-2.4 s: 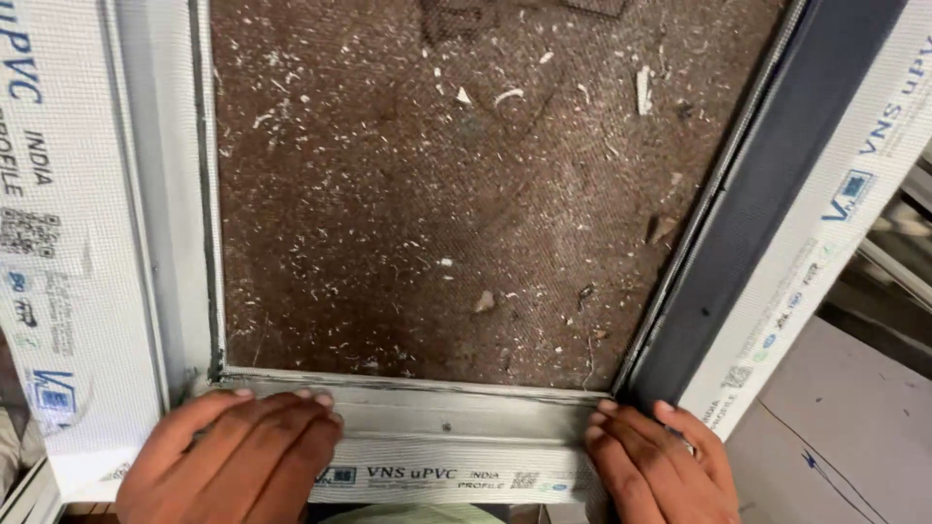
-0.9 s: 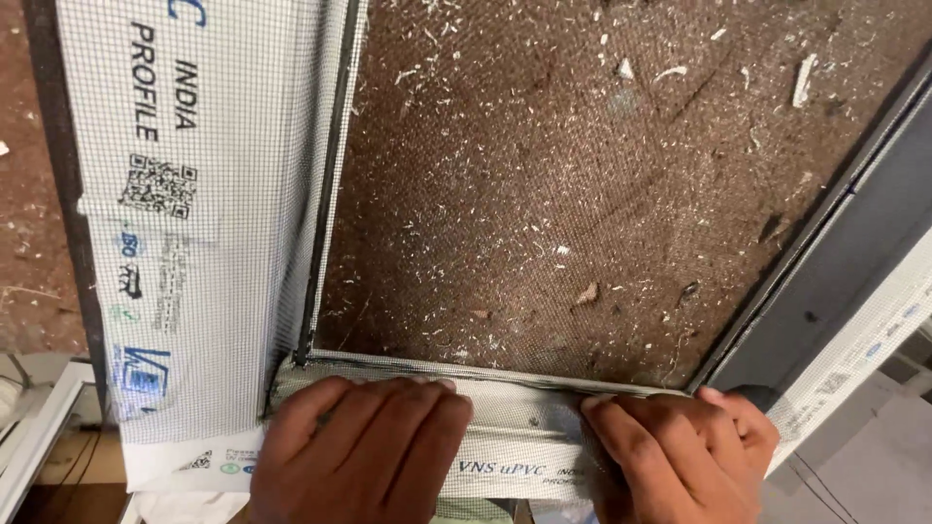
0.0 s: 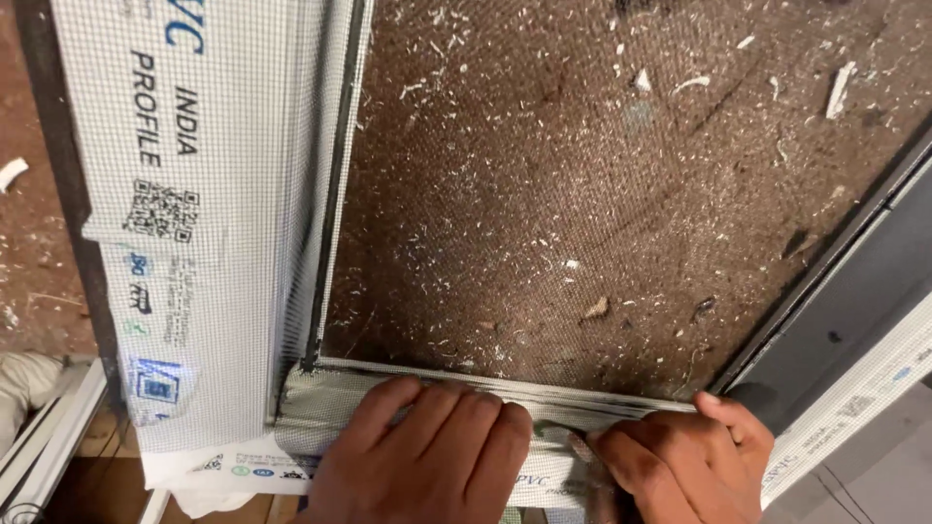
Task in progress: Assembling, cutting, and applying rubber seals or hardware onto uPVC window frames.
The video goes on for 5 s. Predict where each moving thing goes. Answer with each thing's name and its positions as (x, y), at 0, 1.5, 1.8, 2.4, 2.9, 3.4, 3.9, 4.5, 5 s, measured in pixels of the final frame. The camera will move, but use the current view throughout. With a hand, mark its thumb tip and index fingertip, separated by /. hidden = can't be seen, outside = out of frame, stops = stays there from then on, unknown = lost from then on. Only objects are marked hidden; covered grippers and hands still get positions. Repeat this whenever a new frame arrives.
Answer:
left hand: (520, 448)/(500, 421) (374, 451)/(373, 431) (361, 452)/(361, 439) (632, 457)/(625, 428) (616, 450)/(613, 436) (493, 482)/(515, 418) outside (376, 509)/(370, 505) (366, 438)/(359, 428)
right hand: (589, 454)/(600, 432) (697, 510)/(704, 485) (676, 485)/(666, 450) (679, 451)/(671, 442) (677, 475)/(660, 447) (641, 481)/(697, 444) outside/(722, 508) (560, 487)/(596, 423) unknown

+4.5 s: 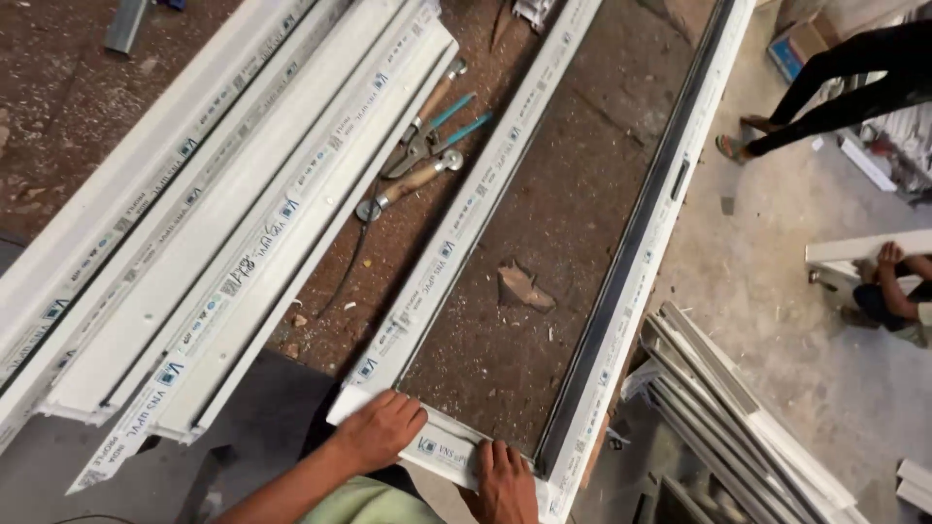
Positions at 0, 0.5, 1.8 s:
left hand: (406, 433)/(410, 421) (399, 417)/(400, 408) (415, 447)/(425, 433)
right hand: (469, 482)/(486, 445) (411, 162)/(412, 133) (413, 119)/(413, 95)

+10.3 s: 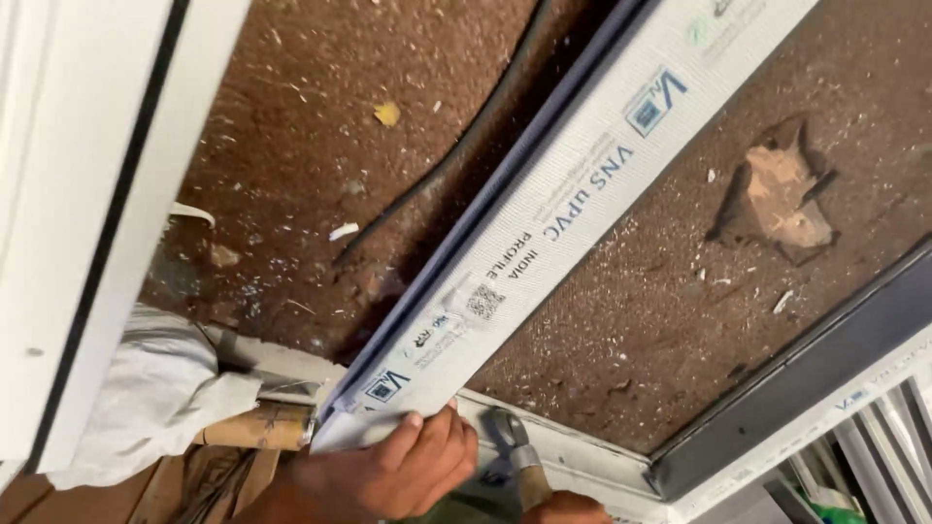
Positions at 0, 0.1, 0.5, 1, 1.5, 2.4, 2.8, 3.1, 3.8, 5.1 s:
wooden-handled spline roller: hidden hidden (504, 472) (446, 455) (445, 471) outside outside outside outside outside
left hand: (452, 440)/(454, 413) (453, 447)/(451, 419) (427, 445)/(419, 434) (403, 441)/(393, 446) (408, 434)/(395, 441) (429, 454)/(450, 428) (429, 452)/(436, 440) (434, 468)/(450, 455) (434, 480)/(443, 462) (431, 489)/(474, 472)

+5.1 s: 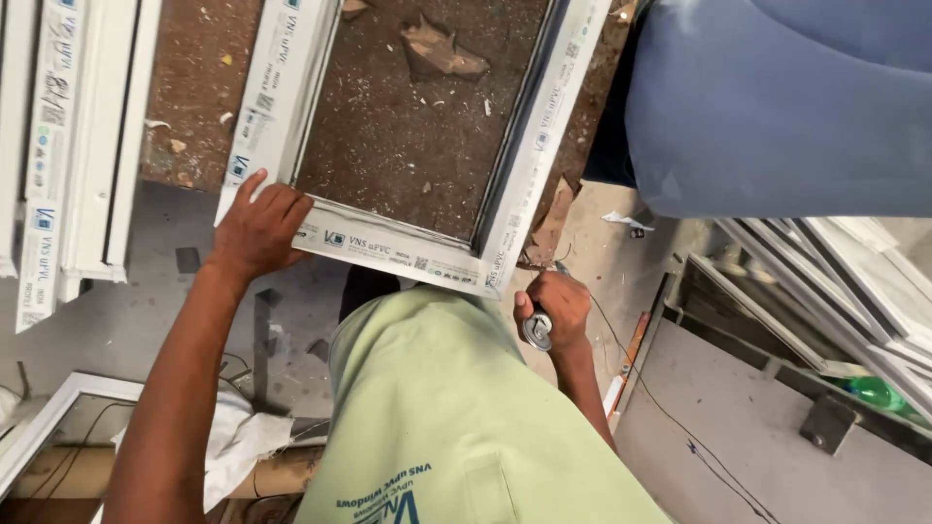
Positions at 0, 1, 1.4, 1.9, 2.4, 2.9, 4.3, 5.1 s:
wooden-handled spline roller: (546, 309) (555, 317) (540, 309) (546, 293) (551, 295) (519, 270) (463, 293) (530, 299)
left hand: (313, 247)/(312, 204) (444, 296)/(447, 256) (451, 280)/(460, 261) (458, 283)/(458, 263) (459, 285)/(463, 263) (454, 295)/(454, 267) (408, 196)/(343, 139) (476, 258)/(460, 209)
right hand: (518, 285)/(532, 303) (526, 292)/(542, 309) (520, 282)/(537, 298) (520, 269)/(537, 286) (526, 266)/(543, 281) (488, 268)/(490, 246) (445, 297)/(447, 253) (503, 306)/(510, 260)

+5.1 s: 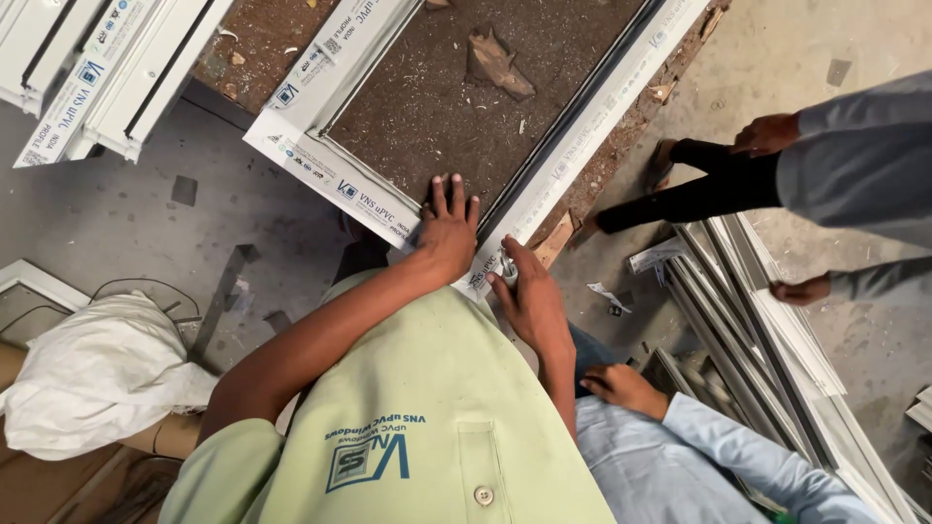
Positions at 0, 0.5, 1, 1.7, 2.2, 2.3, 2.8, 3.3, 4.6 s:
wooden-handled spline roller: (513, 282) (522, 292) (538, 294) (549, 305) (511, 271) (482, 259) (448, 253) (490, 270) (693, 423)
black rubber seal strip: hidden hidden hidden hidden outside outside (344, 27) (334, 108) hidden
left hand: (470, 246)/(471, 196) (476, 267)/(468, 248) (456, 302)/(468, 249) (458, 284)/(469, 256) outside outside outside (414, 159)/(428, 169) (577, 232)/(582, 203)
right hand: (486, 281)/(505, 242) (497, 287)/(517, 249) (516, 292)/(536, 257) (524, 303)/(540, 267) (493, 263)/(514, 242) (465, 247)/(489, 225) (432, 236)/(466, 222) (508, 243)/(530, 231) (691, 414)/(684, 398)

